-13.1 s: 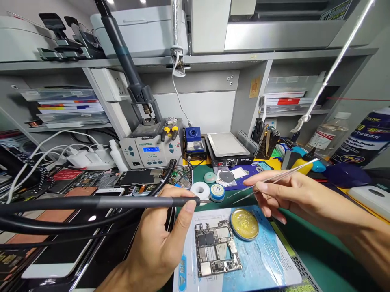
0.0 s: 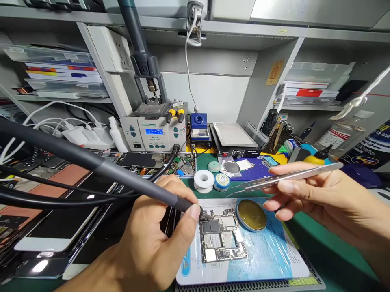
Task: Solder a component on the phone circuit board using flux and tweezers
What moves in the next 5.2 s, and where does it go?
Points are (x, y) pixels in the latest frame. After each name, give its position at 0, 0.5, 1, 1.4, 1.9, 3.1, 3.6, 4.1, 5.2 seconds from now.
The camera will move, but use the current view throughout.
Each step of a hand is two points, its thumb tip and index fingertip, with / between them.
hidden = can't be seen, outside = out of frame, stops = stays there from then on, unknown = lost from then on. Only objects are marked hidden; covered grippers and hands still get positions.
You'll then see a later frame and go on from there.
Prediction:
black and gray soldering iron: (137, 182) (140, 174) (150, 161) (138, 153) (167, 144) (178, 146) (181, 151) stops
metal tweezers: (285, 178) (286, 190) (282, 190) (292, 185) (294, 181) (293, 180) (296, 182) (283, 189) (239, 170)
left hand: (191, 211)/(195, 213) (184, 194)/(189, 201) (184, 173)/(182, 183) (170, 157)/(171, 163) (195, 157)/(190, 162) (203, 163)/(197, 169) (197, 219)/(190, 194) (201, 256)/(210, 208) (195, 251)/(206, 203)
right hand: (278, 187)/(267, 172) (274, 191)/(279, 202) (275, 181)/(274, 193) (280, 171)/(273, 184) (285, 172)/(279, 180) (282, 171)/(274, 180) (284, 174)/(278, 184) (271, 189)/(268, 192) (225, 182)/(218, 171)

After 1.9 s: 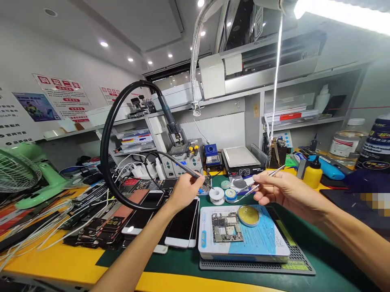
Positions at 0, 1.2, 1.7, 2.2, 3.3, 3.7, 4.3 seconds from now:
black and gray soldering iron: (188, 170) (195, 171) (196, 174) stops
metal tweezers: (259, 184) (259, 184) (259, 184) (251, 189) (222, 179) stops
left hand: (205, 177)/(203, 181) (213, 181)/(211, 186) (207, 212)/(204, 200) (212, 237)/(216, 208) (208, 234)/(211, 202) stops
right hand: (251, 179)/(253, 185) (249, 179)/(251, 186) (249, 180)/(252, 187) (244, 189)/(246, 193) (217, 187)/(213, 182) stops

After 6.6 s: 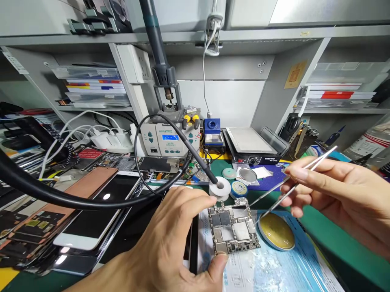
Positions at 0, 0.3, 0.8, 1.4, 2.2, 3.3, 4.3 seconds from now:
metal tweezers: (295, 178) (298, 182) (295, 177) (285, 185) hidden (308, 180) (355, 167)
phone circuit board: (233, 227) (232, 225) (232, 227) (234, 231) (241, 217) (250, 217) (231, 213)
left hand: (211, 244)/(215, 201) (208, 241)/(211, 201) (209, 247)/(207, 198) (210, 251)/(208, 201) (222, 237)/(208, 202) (200, 189)/(221, 204) (200, 192)/(236, 231)
right hand: (287, 170)/(284, 178) (292, 168)/(283, 181) (300, 169)/(287, 172) (284, 170)/(281, 191) unknown

